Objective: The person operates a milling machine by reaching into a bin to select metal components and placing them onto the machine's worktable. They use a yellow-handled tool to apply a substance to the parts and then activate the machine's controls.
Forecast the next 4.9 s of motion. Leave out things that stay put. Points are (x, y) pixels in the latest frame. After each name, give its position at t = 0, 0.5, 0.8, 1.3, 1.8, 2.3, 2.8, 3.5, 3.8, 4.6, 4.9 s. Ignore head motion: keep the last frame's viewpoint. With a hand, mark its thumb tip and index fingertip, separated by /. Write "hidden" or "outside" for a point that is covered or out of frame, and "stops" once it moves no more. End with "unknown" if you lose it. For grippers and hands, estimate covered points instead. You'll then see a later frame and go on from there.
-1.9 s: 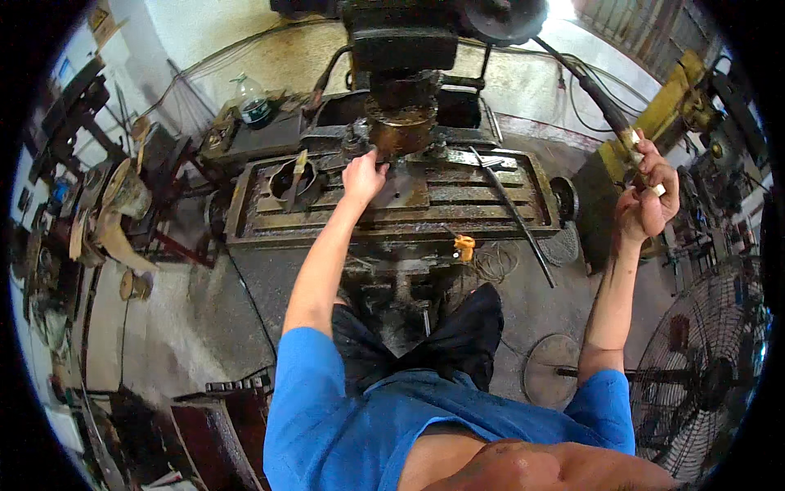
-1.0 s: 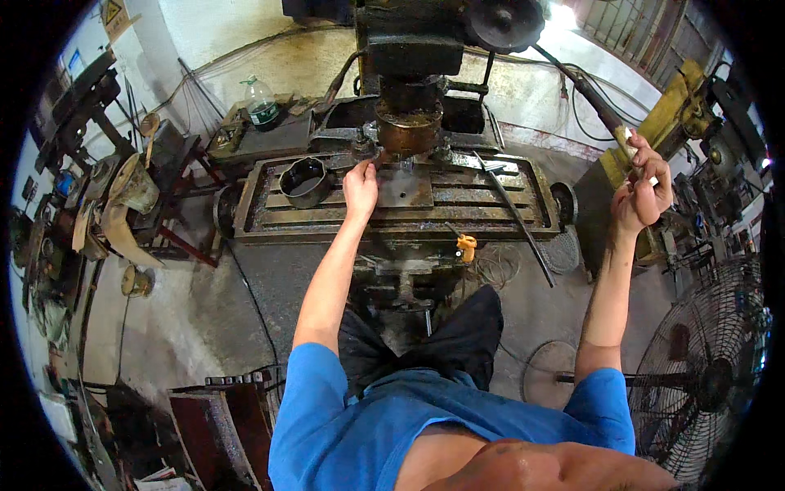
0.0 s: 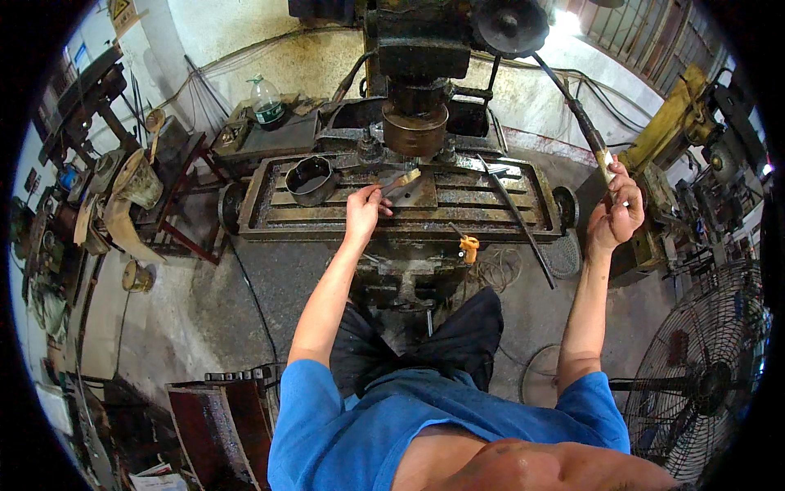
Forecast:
small wooden-handled brush: (397, 183) (399, 180) (406, 173) (408, 171) (403, 167) (360, 170) (308, 175) stops
yellow air blow gun: (469, 247) (469, 247) (469, 247) (469, 247) (469, 247) (469, 247) (468, 245) (435, 191) (417, 188) (450, 226) (444, 242)
long machine feed lever: (585, 125) (585, 126) (593, 126) (606, 113) (626, 69) (630, 30) stops
left hand: (378, 190)/(383, 185) (379, 185)/(385, 183) (385, 185)/(388, 181) (388, 184)/(390, 178) (389, 178)/(390, 172) (345, 187)/(344, 180) (314, 198)/(307, 183) (185, 316)/(180, 299) (187, 436)/(181, 430) (238, 473)/(231, 473) (245, 468)/(240, 466)
right hand: (615, 205)/(617, 201) (611, 208)/(614, 204) (622, 197)/(621, 196) (645, 175)/(644, 173) (686, 99)/(683, 94) (683, 111)/(697, 96) (466, 261)/(465, 259) (449, 210)/(455, 207) (429, 207)/(438, 202) (469, 247)/(476, 237) (462, 263)/(468, 253)

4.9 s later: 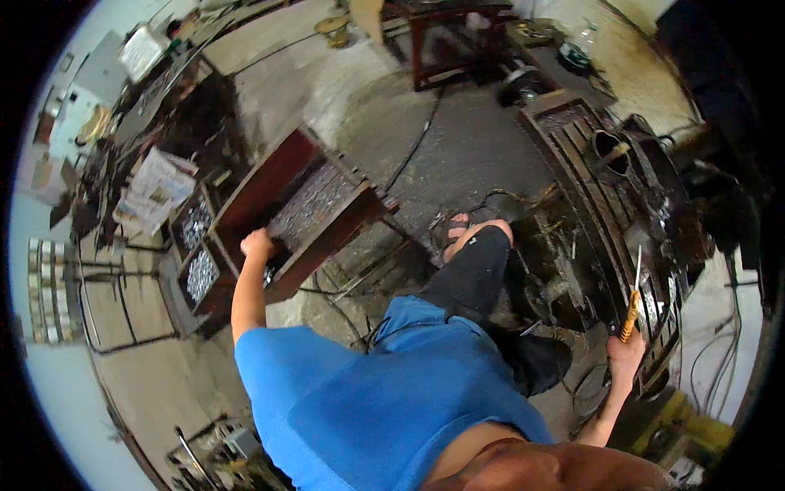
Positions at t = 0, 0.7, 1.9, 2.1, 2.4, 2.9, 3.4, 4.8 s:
yellow air blow gun: (630, 314) (567, 289) (671, 364) (617, 325) stops
small metal nut: hidden (337, 125) (639, 239) (638, 239) (645, 238) (646, 232) (646, 229) hidden
left hand: (267, 244)/(264, 238) (329, 111)/(336, 115) (638, 243)/(642, 236) (634, 241)/(639, 234) (639, 241)/(644, 236) (644, 236)/(645, 224) (643, 235)/(639, 222) (276, 238)/(270, 233)
right hand: (617, 337)/(624, 336) (560, 325)/(572, 312) (653, 361)/(665, 346) (607, 336)/(611, 327) (604, 351)/(609, 343) unknown

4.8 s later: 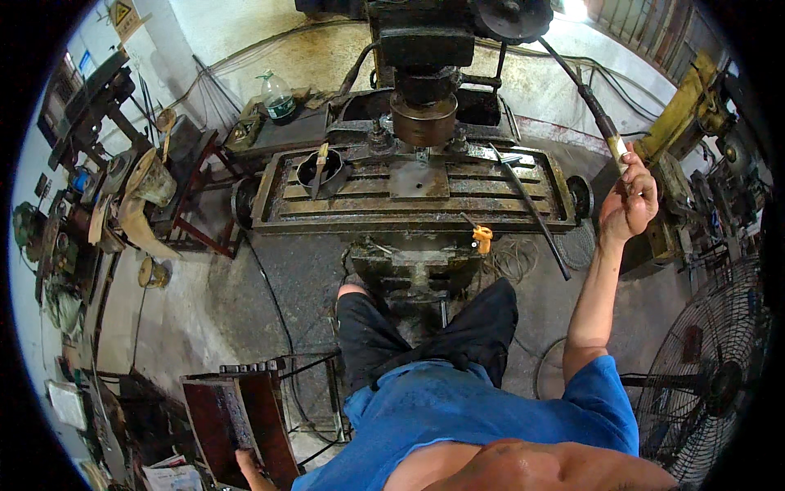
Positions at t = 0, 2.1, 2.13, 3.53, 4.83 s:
yellow air blow gun: (482, 237) (482, 237) (482, 237) (447, 228) (482, 236)
long machine feed lever: (597, 113) (635, 28) (635, 28) hidden hidden
small metal nut: hidden (174, 375) (176, 366) (272, 283) (423, 160)
left hand: (259, 450)/(253, 450) (167, 379)/(169, 374) (169, 370)/(171, 365) (265, 278)/(270, 276) (421, 165)/(414, 155)
right hand: (631, 193)/(633, 193) (676, 163)/(680, 130) (629, 189)/(633, 161) (472, 256)/(478, 249) (508, 252)/(507, 240)

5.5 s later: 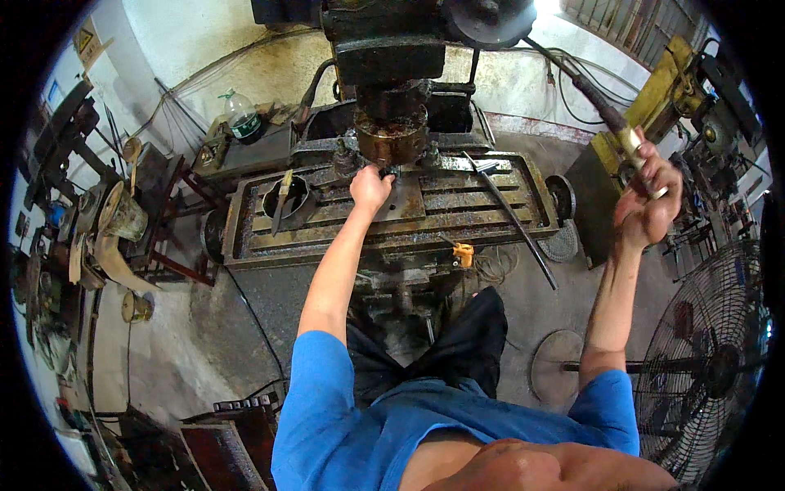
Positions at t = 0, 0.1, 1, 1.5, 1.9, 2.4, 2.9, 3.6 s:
small wooden-handled brush: (281, 200) (281, 200) (284, 203) (262, 223) (259, 227) (352, 182) (372, 180) (317, 209)
long machine feed lever: (604, 108) (606, 111) (602, 93) (601, 94) (606, 97) (602, 105) (599, 113) (583, 120)
left hand: (392, 179)/(379, 177) (393, 178)/(380, 176) (275, 214)/(275, 211) (246, 232)/(247, 227) (234, 238)/(237, 240) (334, 193)/(339, 191) (362, 185)/(362, 182) (300, 225)/(305, 220)
right hand: (664, 201)/(660, 182) (659, 206)/(657, 191) (654, 184)/(659, 174) (652, 183)/(657, 171) (651, 184)/(656, 170) (646, 193)/(652, 185) (639, 202)/(643, 194) (617, 211)/(621, 208)

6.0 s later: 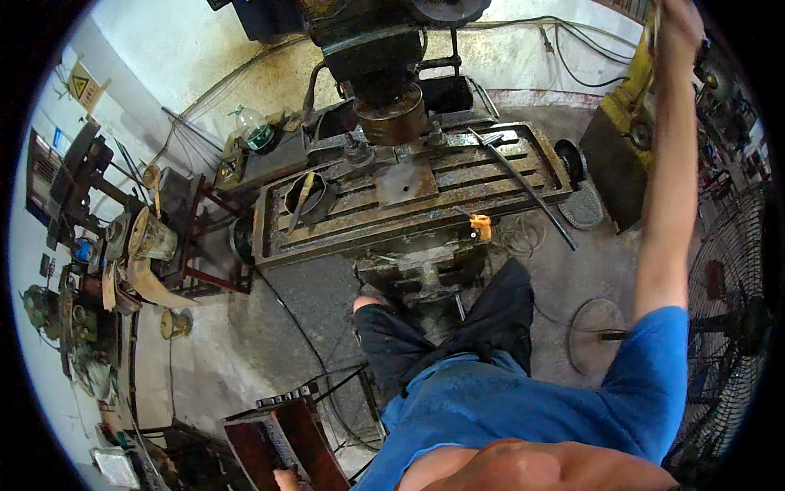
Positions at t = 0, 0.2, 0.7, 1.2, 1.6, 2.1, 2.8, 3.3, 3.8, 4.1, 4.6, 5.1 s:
yellow air blow gun: (481, 225) (481, 225) (489, 224) (431, 176) (455, 254) (511, 280) (503, 207) (481, 225) stops
long machine feed lever: hidden hidden hidden hidden hidden hidden hidden hidden outside outside (585, 58) (578, 63)
small metal nut: hidden hidden hidden hidden (247, 400) (429, 234) (403, 181) (407, 160) (402, 156) (399, 156) (399, 156) (389, 163)
left hand: (283, 464)/(278, 467) (303, 462)/(298, 465) (307, 460)/(303, 463) (296, 459)/(294, 463) (245, 399)/(248, 404) (426, 232)/(421, 234) (399, 183)/(399, 172) (414, 167)/(403, 163) (408, 161)/(398, 152) (404, 161)/(393, 154) (405, 161)/(392, 159) (393, 170)/(382, 159)

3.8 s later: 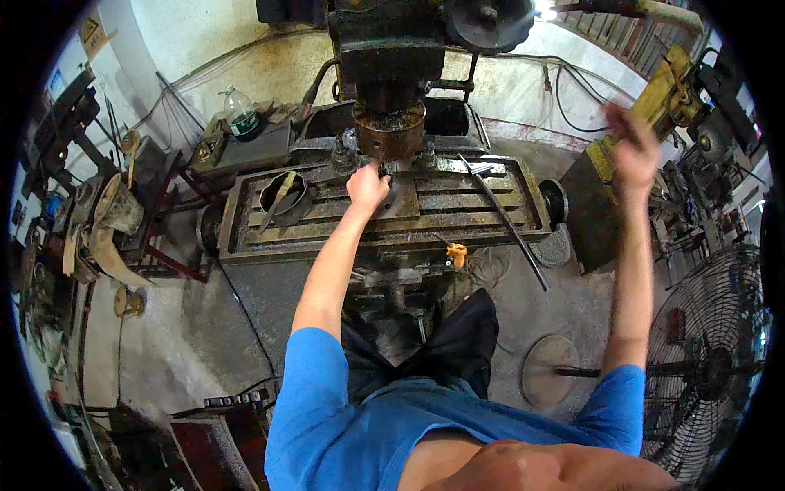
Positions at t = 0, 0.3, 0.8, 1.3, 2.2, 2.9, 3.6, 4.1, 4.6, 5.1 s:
yellow air blow gun: (456, 253) (456, 253) (456, 253) (456, 253) (456, 253) (456, 253) (456, 253) (456, 253) (458, 251) (485, 243)
long machine feed lever: (626, 6) (631, 47) (597, 110) (587, 112) (572, 123) (584, 116) (612, 88) (624, 32) (623, 21) (623, 21)
small metal nut: hidden hidden hidden hidden hidden hidden (192, 444) (168, 358) (224, 299) (271, 281)
left hand: (389, 178)/(381, 167) (386, 177)/(375, 168) (386, 178)/(374, 174) (374, 185)/(364, 171) (217, 464)/(214, 468) (247, 467)/(246, 470) (182, 440)/(184, 438) (169, 365)/(166, 356) (208, 304)/(215, 298) (262, 278)/(265, 278)
right hand: (619, 143)/(618, 114) (718, 106)/(701, 67) (650, 186)/(647, 182) (635, 193)/(634, 188) (608, 210)/(607, 206) (627, 200)/(625, 195) (674, 136)/(664, 135) (695, 98)/(697, 73) (460, 262)/(457, 258) (474, 264)/(469, 245)

